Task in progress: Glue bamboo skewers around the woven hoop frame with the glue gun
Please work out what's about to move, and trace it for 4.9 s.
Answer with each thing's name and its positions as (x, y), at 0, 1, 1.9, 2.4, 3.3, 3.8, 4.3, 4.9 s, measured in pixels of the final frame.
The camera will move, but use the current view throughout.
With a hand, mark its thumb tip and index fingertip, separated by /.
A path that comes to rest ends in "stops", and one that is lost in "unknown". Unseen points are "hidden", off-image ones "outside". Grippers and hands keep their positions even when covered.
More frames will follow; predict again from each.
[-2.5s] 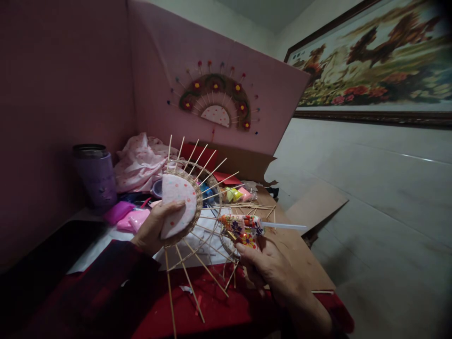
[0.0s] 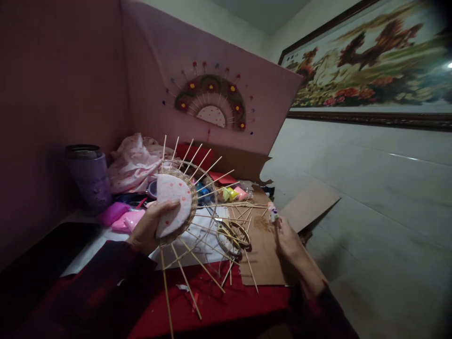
fan-shaped woven hoop frame with bamboo skewers: (184, 204) (182, 204) (183, 204) (183, 205) (183, 204) (183, 204) (180, 201) (179, 196)
floral-patterned glue gun: (274, 217) (265, 226) stops
left hand: (181, 205)/(185, 202) (181, 204)/(188, 196) (181, 204)/(188, 197) (181, 204)/(187, 197) (181, 204)/(188, 198) (182, 204)/(188, 197) (179, 203)/(183, 197) (177, 201)/(183, 193)
right hand: (273, 221)/(271, 221) (222, 229)/(216, 221) (226, 227)/(219, 215) (220, 231)/(213, 215) (222, 232)/(214, 215) (222, 234)/(214, 217) (212, 253)/(215, 248) (223, 250)/(218, 245)

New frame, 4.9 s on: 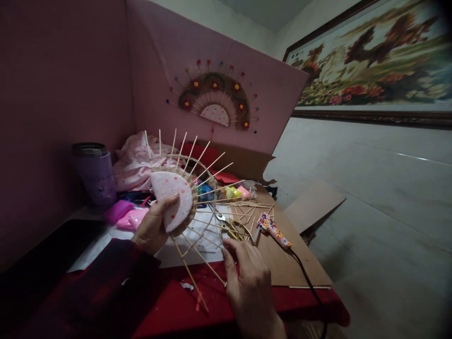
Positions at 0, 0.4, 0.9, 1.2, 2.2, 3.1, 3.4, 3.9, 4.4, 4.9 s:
floral-patterned glue gun: (270, 226) (270, 226) (270, 226) (270, 226) (287, 219) (241, 239) stops
right hand: (228, 250)/(223, 244) (223, 257)/(213, 249) (219, 258)/(206, 244) (220, 258)/(209, 244) (280, 225)/(278, 222) (231, 255)/(234, 275) (230, 251)/(227, 264) (231, 250)/(228, 261) (230, 250)/(229, 265) (232, 249)/(229, 259)

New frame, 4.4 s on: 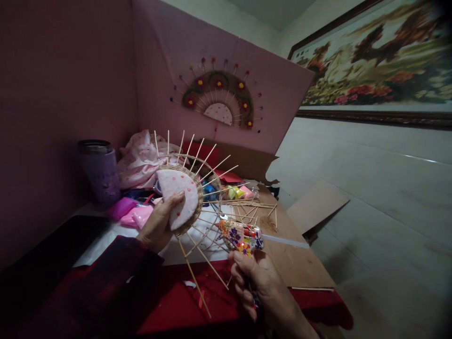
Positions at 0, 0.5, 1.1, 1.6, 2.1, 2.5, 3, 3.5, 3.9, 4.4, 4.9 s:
fan-shaped woven hoop frame with bamboo skewers: (189, 194) (188, 194) (188, 195) (184, 193) (185, 190) (188, 186) (188, 186) (188, 186) (188, 186) (186, 185) (183, 184)
floral-patterned glue gun: (244, 237) (245, 237) (254, 236) (281, 214) (273, 225) stops
right hand: (234, 249)/(233, 264) (236, 248)/(232, 258) (246, 249)/(234, 251) (278, 221)/(279, 220) (273, 225)/(271, 217) (226, 229)/(231, 227) (230, 225)/(228, 223) (227, 229)/(222, 225) (225, 229)/(220, 226) (225, 231)/(218, 221) (259, 247)/(255, 246)

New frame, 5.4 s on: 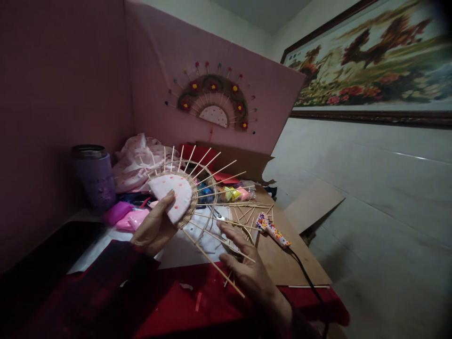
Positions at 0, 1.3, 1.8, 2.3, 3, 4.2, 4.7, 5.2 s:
fan-shaped woven hoop frame with bamboo skewers: (181, 190) (174, 183) (176, 182) (193, 183) (196, 181) (197, 185) stops
left hand: (176, 195)/(185, 188) (180, 196)/(187, 188) (183, 197)/(189, 192) (199, 198)/(200, 193) (197, 189)/(200, 186) (194, 194)/(197, 188) (196, 198)/(201, 191) (197, 198)/(202, 189)
right hand: (221, 254)/(221, 226) (257, 256)/(252, 250) (230, 296)/(215, 278) (217, 294)/(201, 278) (270, 272)/(267, 264) (277, 254)/(276, 256) (299, 231)/(298, 232) (273, 248)/(273, 257)

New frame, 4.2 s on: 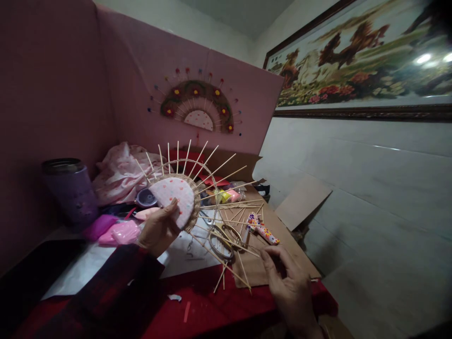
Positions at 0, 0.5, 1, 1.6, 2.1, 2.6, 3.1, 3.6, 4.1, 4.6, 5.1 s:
fan-shaped woven hoop frame with bamboo skewers: (182, 192) (184, 194) (184, 194) (182, 192) (184, 193) (188, 195) (189, 196) (190, 196) (190, 196) (189, 196) (185, 195)
left hand: (179, 202)/(182, 195) (181, 206)/(186, 198) (182, 205)/(187, 196) (186, 207)/(189, 194) (187, 207)/(190, 197) (190, 211)/(192, 198) (190, 210)/(193, 199) (191, 210)/(194, 199) (191, 211)/(196, 199) (190, 210)/(193, 198) (188, 209)/(190, 195)
right hand: (263, 256)/(262, 257) (281, 231)/(281, 231) (259, 250)/(260, 259) (219, 292)/(217, 301) (214, 297)/(208, 302) (242, 234)/(232, 220) (237, 234)/(228, 220) (240, 232)/(230, 217) (239, 234)/(229, 219) (240, 242)/(233, 236) (238, 248)/(234, 246)

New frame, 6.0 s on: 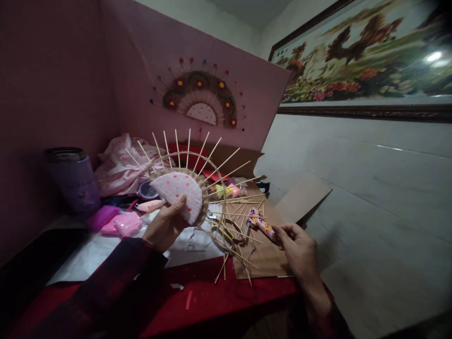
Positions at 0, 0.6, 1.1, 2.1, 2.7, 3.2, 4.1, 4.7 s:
floral-patterned glue gun: (259, 221) (259, 220) (304, 207) (250, 229) (254, 230) (248, 240) stops
right hand: (276, 225)/(276, 232) (260, 223)/(261, 216) (292, 212)/(296, 208) (249, 238)/(237, 246) (252, 239)/(240, 247) (248, 249)/(236, 257) stops

